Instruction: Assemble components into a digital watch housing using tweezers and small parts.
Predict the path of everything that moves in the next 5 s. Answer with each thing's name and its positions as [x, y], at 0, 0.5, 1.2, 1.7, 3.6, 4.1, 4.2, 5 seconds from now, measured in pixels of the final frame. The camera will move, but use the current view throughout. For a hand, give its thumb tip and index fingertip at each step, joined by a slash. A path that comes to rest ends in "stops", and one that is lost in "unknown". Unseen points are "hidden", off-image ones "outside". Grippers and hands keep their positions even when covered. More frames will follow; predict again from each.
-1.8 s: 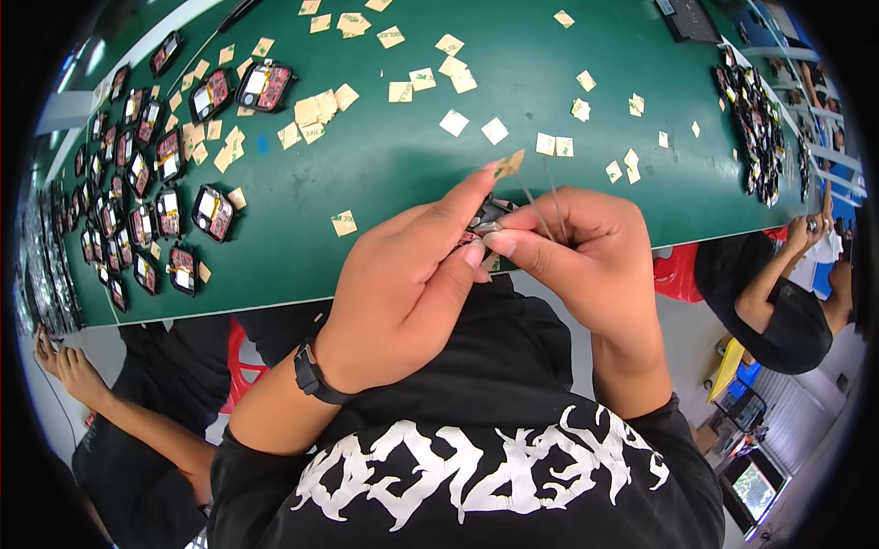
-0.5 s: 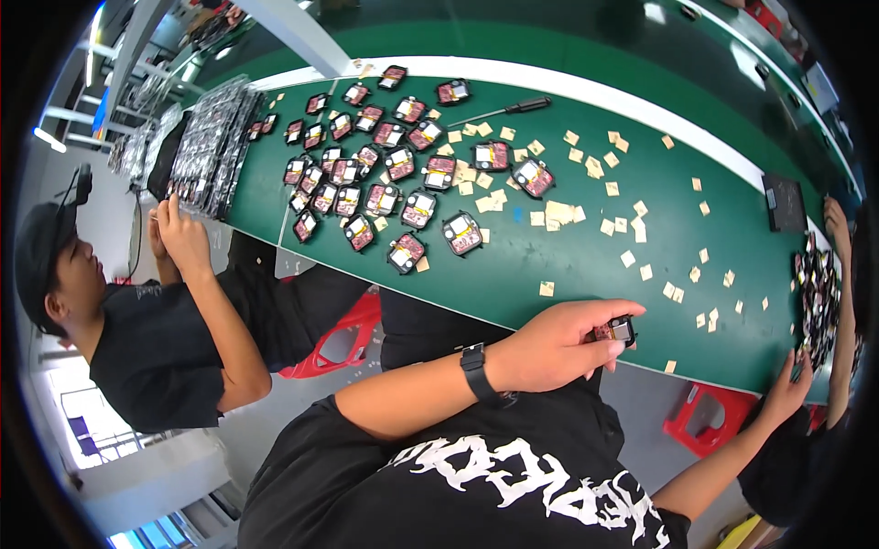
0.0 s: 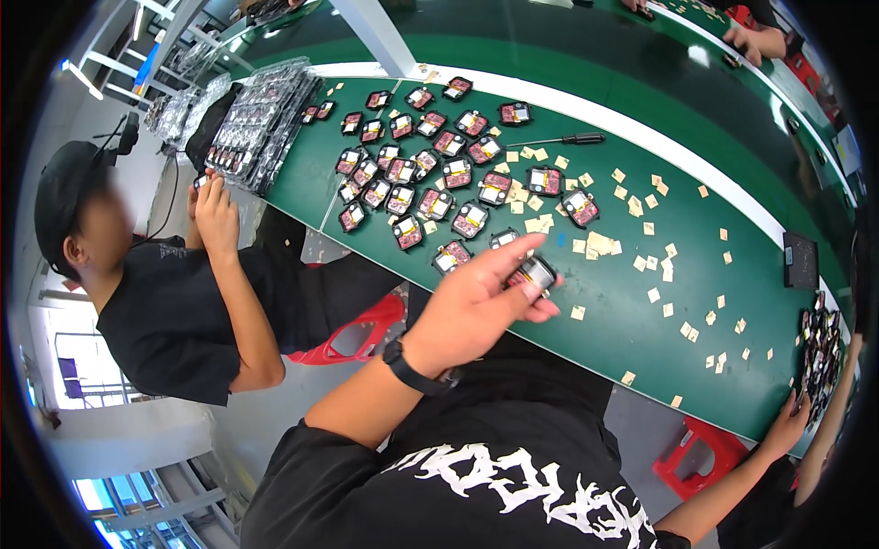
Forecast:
metal tweezers: hidden hidden hidden hidden [638, 401] [680, 393] [691, 391] [671, 383]
black watch housing with red circuit board: [532, 277] [510, 284] [470, 247] [438, 230] hidden hidden hidden hidden
black watch housing with red circuit board: hidden hidden [775, 363] [684, 318] [655, 344] [643, 369] [649, 357] [657, 353]
tan adhesive backing square: hidden hidden hidden hidden [620, 387] [672, 376] [689, 364] [688, 371]
left hand: [534, 290]/[544, 240] [490, 315]/[518, 226] [446, 262]/[479, 209] [423, 250]/[448, 194] [527, 269]/[547, 240] [642, 352]/[654, 341] [645, 346]/[658, 334] [647, 363]/[668, 333]
right hand: [796, 396]/[806, 394] [802, 393]/[812, 390] [772, 373]/[781, 368] [688, 340]/[694, 319] [656, 368]/[668, 360] [672, 394]/[684, 378] [684, 394]/[684, 384] [662, 374]/[675, 367]

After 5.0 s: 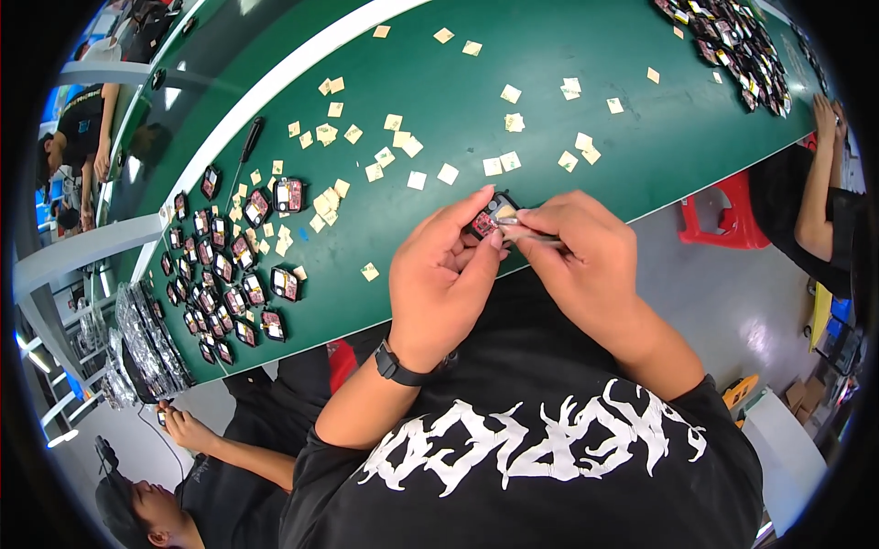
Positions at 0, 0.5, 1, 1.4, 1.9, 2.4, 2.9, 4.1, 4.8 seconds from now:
metal tweezers: [538, 233] [575, 223] [529, 232] [535, 228] [546, 223] [541, 227] [536, 232] [539, 216] [531, 216]
black watch housing with red circuit board: [494, 220] [495, 214] [486, 225] [491, 225] [482, 222] [479, 221] [481, 229] [482, 213] [471, 212]
tan adhesive backing square: [543, 207] [550, 210] [504, 224] [501, 220] [521, 206] [519, 174] [502, 202] [510, 186] [509, 201]
left hand: [493, 239]/[487, 188] [493, 236]/[479, 178] [486, 240]/[478, 190] [487, 242]/[486, 206] [485, 236]/[483, 187] [482, 234]/[481, 187] [485, 239]/[493, 202] [477, 245]/[485, 184] [475, 237]/[473, 180]
right hand: [519, 235]/[524, 215] [551, 236]/[559, 236] [530, 244]/[532, 245] [523, 237]/[535, 234] [521, 246]/[537, 218] [517, 225]/[514, 204] [506, 233]/[501, 207] [504, 226]/[499, 211] [491, 216]/[491, 202]

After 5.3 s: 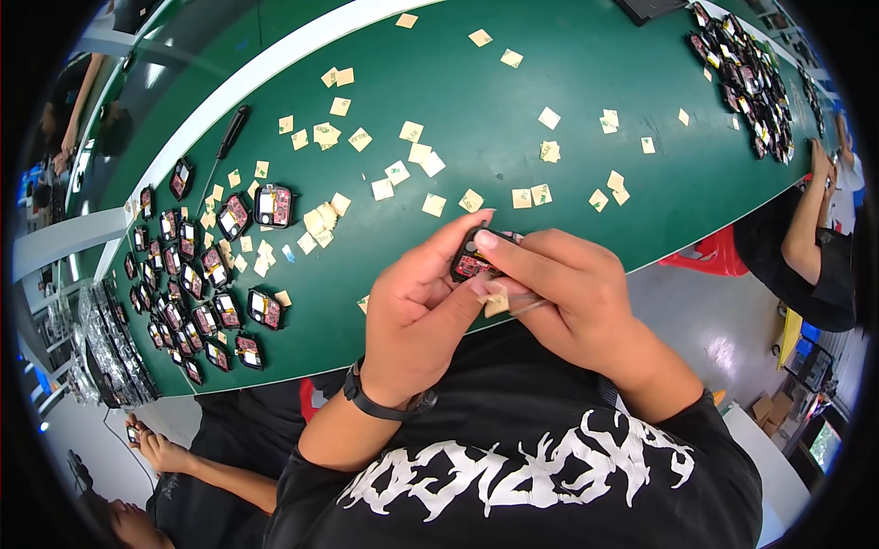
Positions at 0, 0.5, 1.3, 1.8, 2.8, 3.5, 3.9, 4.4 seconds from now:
metal tweezers: [530, 303] [532, 314] [727, 194] [717, 107] hidden [644, 285] [579, 275] [484, 262]
black watch housing with red circuit board: [479, 257] [479, 255] [487, 282] [301, 299] [164, 319] hidden hidden hidden
black watch housing with red circuit board: hidden hidden hidden hidden hidden [630, 205] [427, 255] [428, 251]
tan adhesive backing square: [496, 303] [498, 313] [722, 173] hidden hidden hidden hidden hidden
left hand: [481, 279]/[483, 208] [482, 277]/[482, 213] [487, 292]/[495, 249] [311, 305]/[291, 264] [165, 322]/[156, 316] [200, 304]/[196, 277] [430, 259]/[441, 207] [444, 265]/[416, 196]
right hand: [496, 289]/[485, 240] [505, 295]/[490, 247] [738, 190]/[715, 219] [729, 120]/[735, 114] [743, 124]/[741, 106] [653, 247]/[656, 234] [521, 298]/[504, 272] [490, 281]/[500, 264]

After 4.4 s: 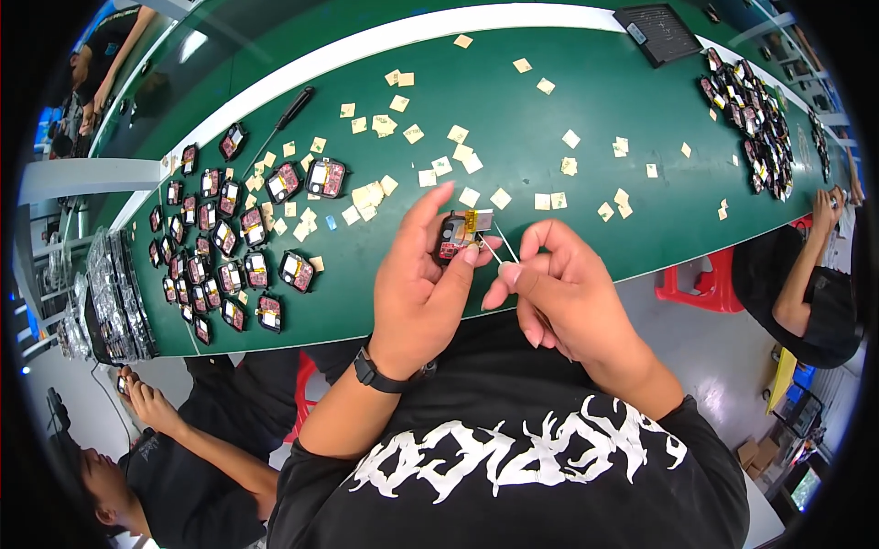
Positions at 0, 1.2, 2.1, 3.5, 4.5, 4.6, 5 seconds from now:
metal tweezers: [505, 251] [485, 258] [551, 248] [520, 237] [708, 188] hidden hidden
black watch housing with red circuit board: [459, 236] [445, 244] [444, 242] [462, 240] [442, 245] [445, 246] [426, 255]
tan adhesive backing square: hidden hidden hidden [490, 220] [706, 166] [704, 169] [694, 179]
left hand: [471, 250]/[453, 189] [460, 252]/[447, 219] [466, 248]/[465, 202] [464, 266]/[470, 206] [453, 254]/[447, 203] [451, 253]/[447, 206] [438, 265]/[419, 213]
right hand: [509, 267]/[518, 256] [480, 254]/[497, 269] [512, 253]/[513, 201] [490, 249]/[486, 235] [702, 194]/[697, 190] [720, 201]/[717, 199] [715, 137]/[724, 130]

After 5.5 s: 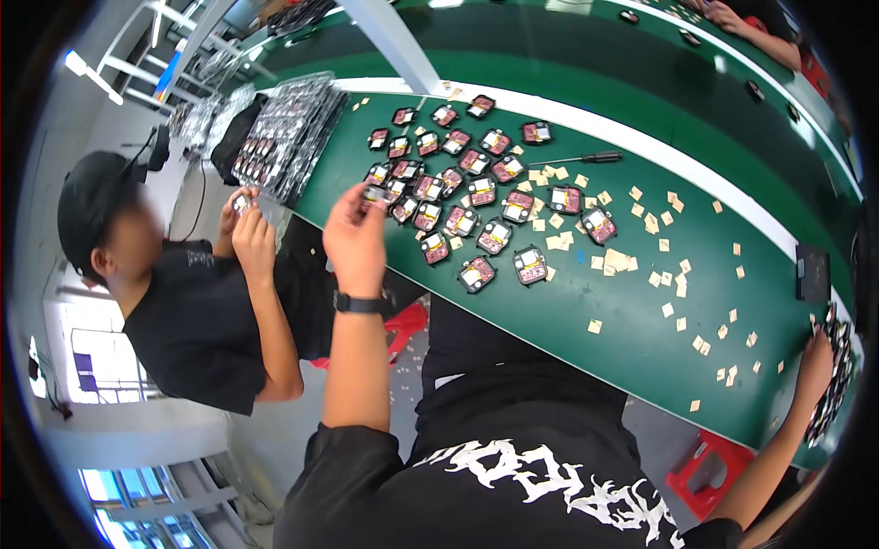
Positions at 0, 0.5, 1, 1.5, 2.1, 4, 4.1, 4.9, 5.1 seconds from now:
metal tweezers: hidden hidden [632, 428] [682, 379] [652, 390] [668, 377] [667, 374] [675, 340] [666, 351]
black watch housing with red circuit board: [375, 196] [334, 195] [379, 200] [379, 200] [379, 200] hidden hidden hidden hidden
black watch housing with red circuit board: hidden [769, 369] [651, 372] [635, 345] [635, 342] [632, 350] [632, 347] [628, 344] [631, 336]
tan adhesive backing square: [761, 391] [748, 394] [615, 420] [679, 357] hidden hidden hidden hidden hidden
tan adhesive backing square: hidden hidden hidden hidden hidden [665, 354] [665, 351] [673, 315] [674, 353]
left hand: [382, 204]/[368, 187] [332, 195]/[322, 193] [611, 337]/[625, 294] [628, 359]/[643, 319] [626, 357]/[638, 316] [624, 353]/[645, 335] [624, 355]/[645, 335] [623, 349]/[644, 325] [625, 343]/[644, 316]
right hand: [815, 339]/[820, 329] [753, 391]/[764, 378] [657, 409]/[661, 390] [669, 383]/[676, 372] [645, 386]/[652, 393] [641, 366]/[643, 368] [640, 363]/[642, 366] [639, 341]/[653, 341] [651, 366]/[656, 351]

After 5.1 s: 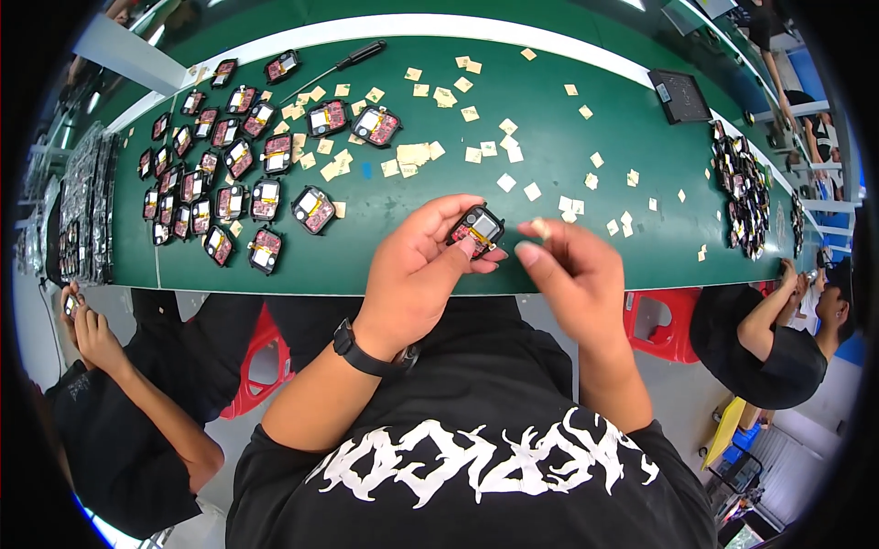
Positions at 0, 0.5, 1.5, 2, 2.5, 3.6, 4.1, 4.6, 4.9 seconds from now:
metal tweezers: [529, 229] [517, 268] [716, 200] hidden hidden [543, 297] [552, 285] [551, 292] [542, 300]
black watch housing with red circuit board: [475, 231] [478, 231] [490, 286] [387, 164] [410, 176] [408, 247] [434, 260] stops
black watch housing with red circuit board: hidden hidden hidden hidden hidden [517, 244] [499, 223] stops
tan adhesive backing square: [540, 226] [499, 255] hidden hidden hidden [526, 298] [548, 275] [537, 280] [523, 287]
left hand: [471, 242]/[480, 201] [480, 251]/[484, 203] [482, 302]/[504, 276] [358, 226]/[385, 107] [368, 239]/[398, 106] [386, 295]/[393, 167] [405, 272]/[419, 184] [423, 273]/[428, 196] [420, 274]/[426, 202]
right hand: [518, 253]/[516, 233] [502, 268]/[497, 240] [705, 194]/[711, 198] [714, 132]/[721, 140] [733, 134]/[738, 135] [540, 281]/[532, 258] [454, 272]/[442, 258] [450, 270]/[450, 257] [452, 276]/[451, 270]

